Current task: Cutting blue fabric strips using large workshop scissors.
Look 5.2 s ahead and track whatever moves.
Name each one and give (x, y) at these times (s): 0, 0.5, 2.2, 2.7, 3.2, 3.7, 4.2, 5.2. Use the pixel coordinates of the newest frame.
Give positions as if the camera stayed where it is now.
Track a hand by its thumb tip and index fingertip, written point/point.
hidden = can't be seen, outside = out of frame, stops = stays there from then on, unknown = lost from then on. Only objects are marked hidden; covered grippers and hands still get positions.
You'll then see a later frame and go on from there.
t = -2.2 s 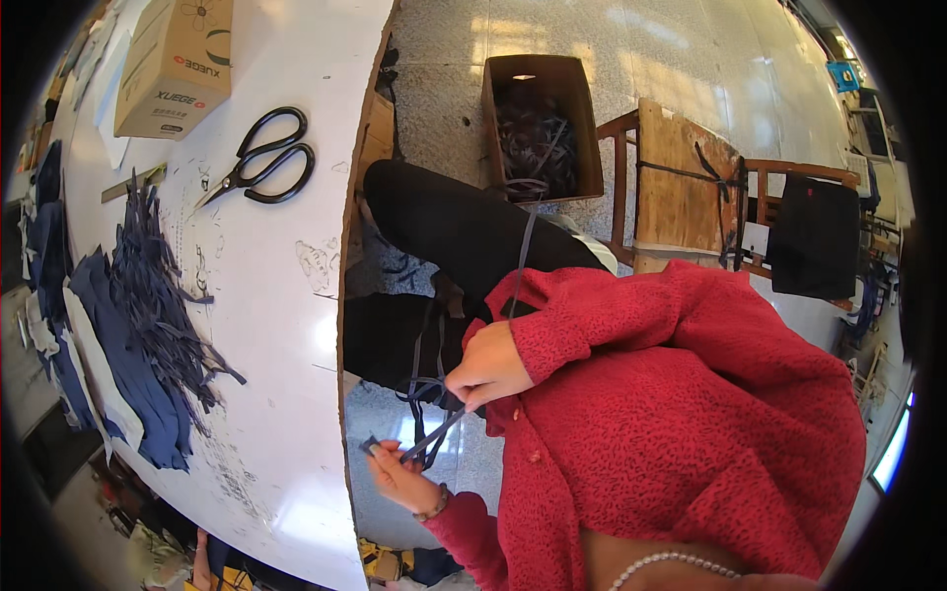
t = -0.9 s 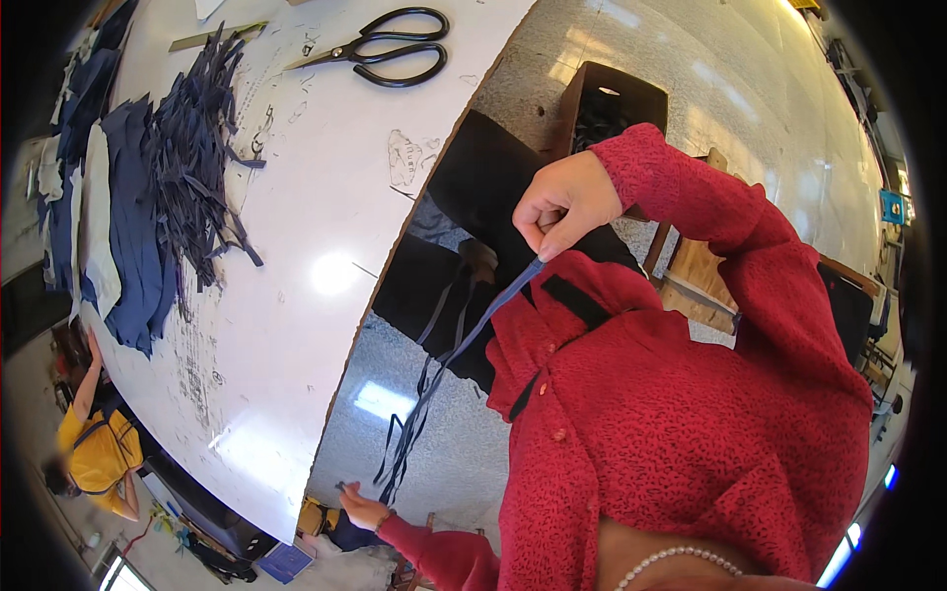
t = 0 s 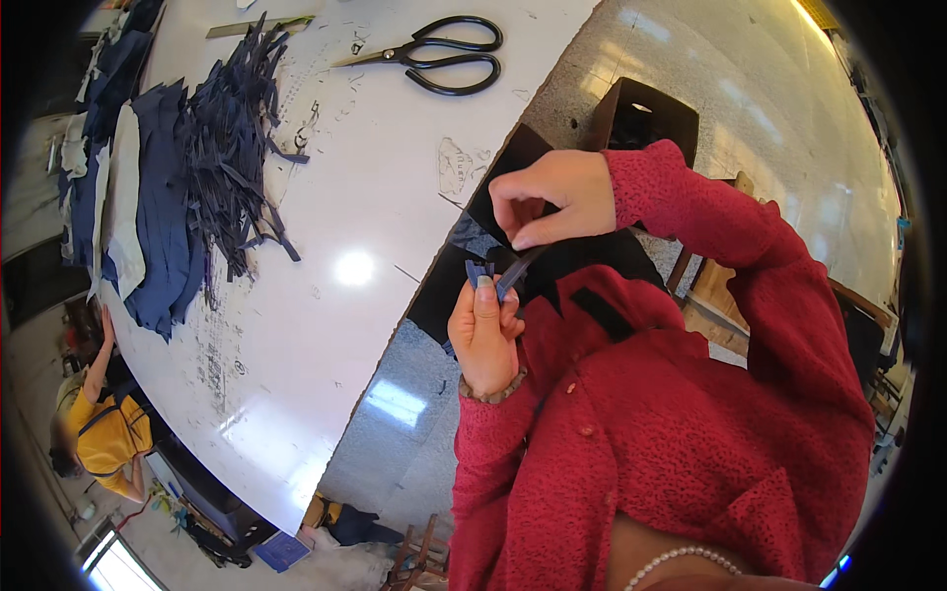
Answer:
large black-handled scissors: (426, 56) (415, 58) (596, 313) (593, 310) (585, 307) (589, 302) (465, 71) (437, 57)
bundle of long blue fabric strips: (488, 278) (449, 272) (480, 259) (483, 260) (491, 266) (484, 265) (477, 273) (502, 257)
single long blue fabric strip: hidden (546, 239) (574, 225) (574, 226) (574, 226) (574, 227) (582, 234) (761, 258)
left hand: (479, 283)/(501, 280) (449, 279)/(467, 267) (484, 261)/(503, 251) (484, 265)/(505, 253) (497, 271)/(498, 254) (492, 268)/(501, 255) (481, 278)/(502, 283) (506, 265)/(529, 270)
right hand: (522, 237)/(524, 226) (462, 63)/(423, 37) (614, 356)/(585, 319) (608, 351)/(579, 313) (597, 350)/(573, 306) (616, 334)/(579, 309) (480, 85)/(470, 48) (852, 299)/(846, 301)

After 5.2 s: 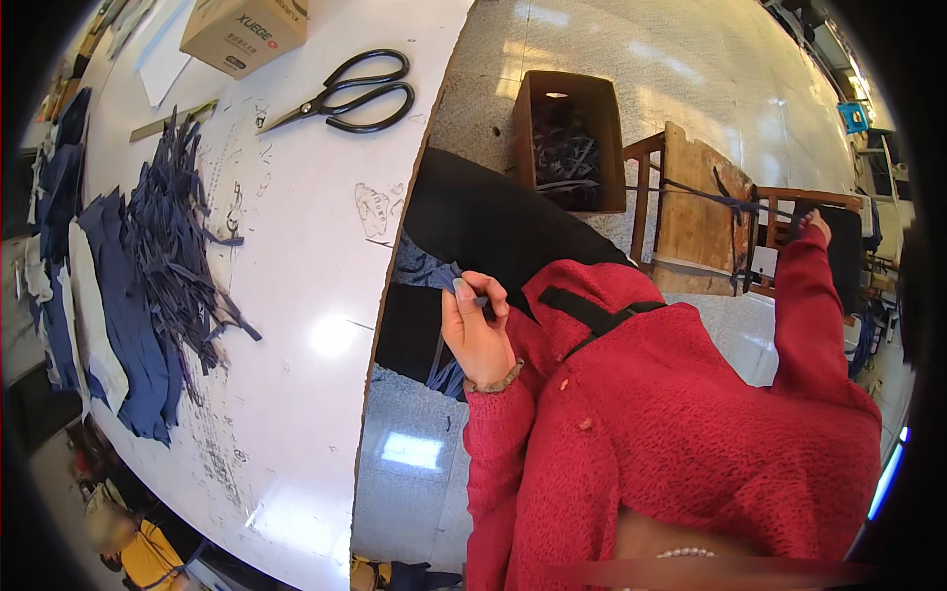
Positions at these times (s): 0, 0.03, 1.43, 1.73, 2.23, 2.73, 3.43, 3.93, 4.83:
bundle of long blue fabric strips: (448, 279) (440, 284) (434, 336) (424, 326) (427, 319) (434, 319) (434, 314) (425, 310) (413, 312)
left hand: (455, 286)/(478, 284) (448, 290)/(472, 287) (447, 339)/(439, 327) (420, 337)/(443, 327) (425, 328)/(425, 314) (435, 328)/(428, 311) (446, 311)/(416, 297) (428, 314)/(403, 298) (413, 325)/(395, 307)
right hand: (811, 200)/(806, 205) (824, 202)/(819, 205) (445, 339)/(441, 319) (449, 328)/(445, 317) (451, 322)/(440, 312) (443, 313)/(436, 307) (439, 300)/(425, 279) (430, 292)/(416, 271) (423, 306)/(411, 284)

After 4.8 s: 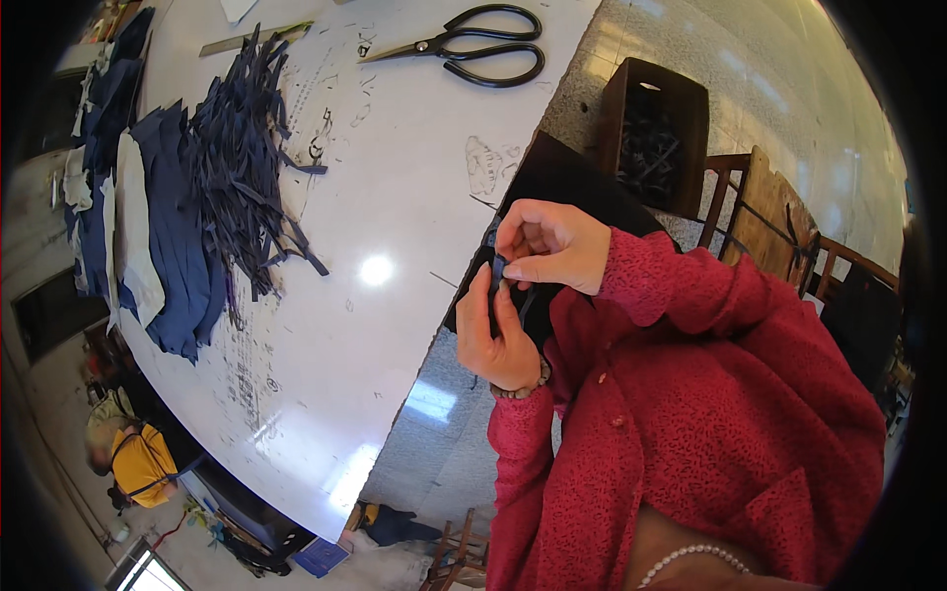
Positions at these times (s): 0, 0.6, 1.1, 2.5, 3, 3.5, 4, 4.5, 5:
bundle of long blue fabric strips: (499, 278) (507, 276) (506, 285) (482, 288) (500, 288) (475, 279) (497, 273) (476, 275) (468, 261)
left hand: (494, 290)/(480, 269) (503, 287)/(493, 267) (516, 341)/(498, 307) (483, 308)/(485, 291) (513, 299)/(512, 295) (470, 311)/(467, 312) (488, 315)/(491, 301) (456, 315)/(462, 312) (447, 295)/(454, 298)
right hand: (512, 275)/(503, 250) (515, 264)/(511, 248) (530, 229)/(515, 205) (483, 274)/(457, 251) (508, 273)/(484, 263) (492, 245)/(472, 226) (514, 234)/(501, 219) (508, 234)/(503, 221) (500, 216)/(492, 205)

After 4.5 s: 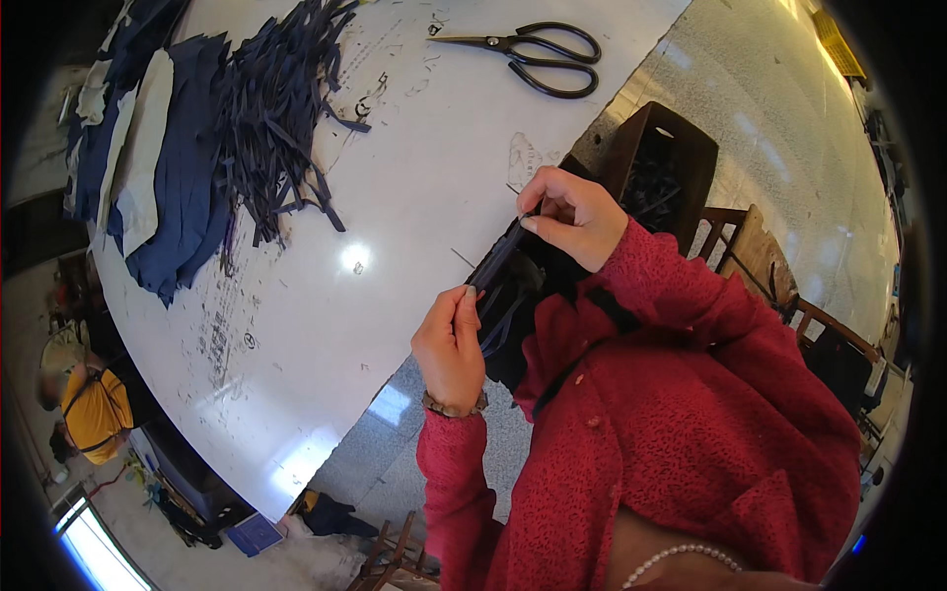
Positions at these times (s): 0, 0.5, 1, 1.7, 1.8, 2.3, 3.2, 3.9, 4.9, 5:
large black-handled scissors: (524, 52) (524, 52) (524, 52) (524, 52) (524, 52) (516, 54) (570, 306) (539, 311) (533, 302) (532, 301)
bundle of long blue fabric strips: (494, 262) (488, 248) (488, 243) (481, 253) (481, 253) (485, 249) (487, 247) (481, 255) (473, 271) (472, 271)
left hand: (467, 297)/(471, 296) (460, 277)/(464, 282) (458, 276)/(461, 280) (454, 283)/(457, 288) (455, 279)/(460, 285) (452, 283)/(458, 287) (459, 276)/(465, 281) stops
right hand: (533, 230)/(531, 216) (528, 212)/(525, 199) (533, 246)/(533, 224) (516, 293)/(510, 256) (518, 291)/(512, 254) (555, 80)/(550, 56) (588, 361)/(566, 307) (539, 347)/(539, 311) (529, 333)/(546, 305) (529, 330)/(547, 305)

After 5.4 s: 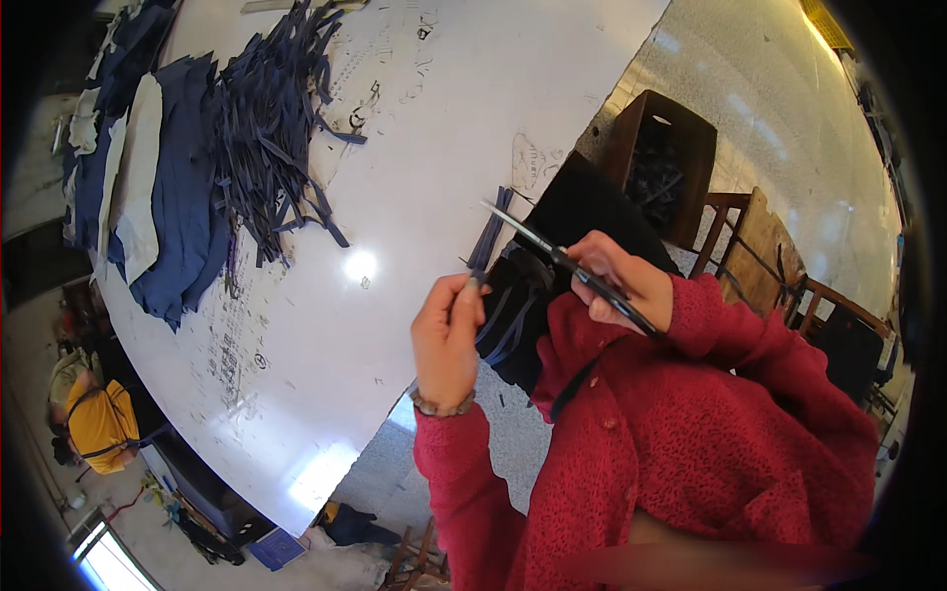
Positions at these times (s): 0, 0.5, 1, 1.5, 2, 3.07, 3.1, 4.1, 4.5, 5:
large black-handled scissors: (573, 267) (574, 184) (544, 205) (540, 186) (537, 175) (554, 263) (554, 263) (557, 262) (555, 261) (564, 319)
bundle of long blue fabric strips: (481, 282) (500, 240) (532, 269) (506, 266) (496, 253) (485, 250) stops
left hand: (469, 288)/(483, 290) (486, 243)/(499, 241) (520, 270)/(511, 254) (485, 303)/(490, 301) (464, 287)/(469, 291) (459, 286)/(465, 292) (459, 286)/(465, 291) (456, 292)/(461, 295) (456, 292)/(461, 296) (461, 286)/(464, 291)
right hand: (583, 313)/(569, 263) (560, 239)/(559, 188) (540, 259)/(533, 208) (536, 233)/(529, 176) (532, 215)/(531, 166) (552, 290)/(551, 273) (554, 288)/(551, 274) (557, 287)/(551, 275) (558, 288)/(551, 272) (569, 357)/(562, 316)

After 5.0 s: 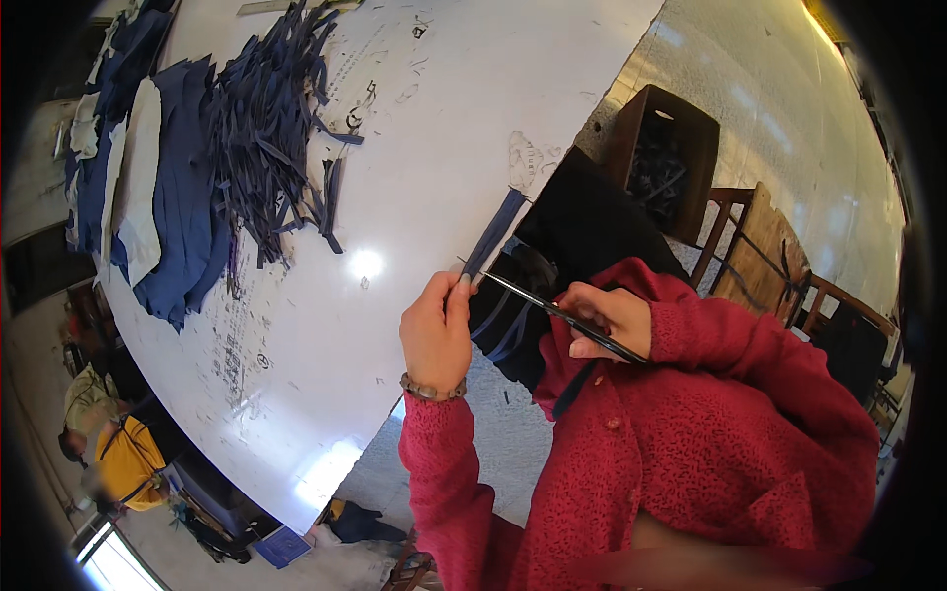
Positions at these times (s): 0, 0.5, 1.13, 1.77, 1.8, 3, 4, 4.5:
large black-handled scissors: (565, 316) (544, 312) (544, 306) (580, 252) (584, 241) (552, 190) (549, 223) (561, 252)
bundle of long blue fabric strips: (485, 248) (484, 253) (478, 265) (484, 257) (500, 240) (522, 262) (493, 249) (489, 252)
left hand: (461, 283)/(464, 288) (463, 283)/(464, 285) (462, 283)/(466, 282) (475, 252)/(487, 258) (492, 242)/(503, 248) (508, 294)/(519, 291) (465, 287)/(475, 292) (461, 290)/(471, 295)
right hand: (570, 354)/(563, 314) (541, 346)/(548, 310) (536, 336)/(552, 308) (586, 296)/(575, 251) (588, 287)/(576, 245) (545, 237)/(540, 182) (549, 263)/(556, 216) (554, 267)/(558, 260)

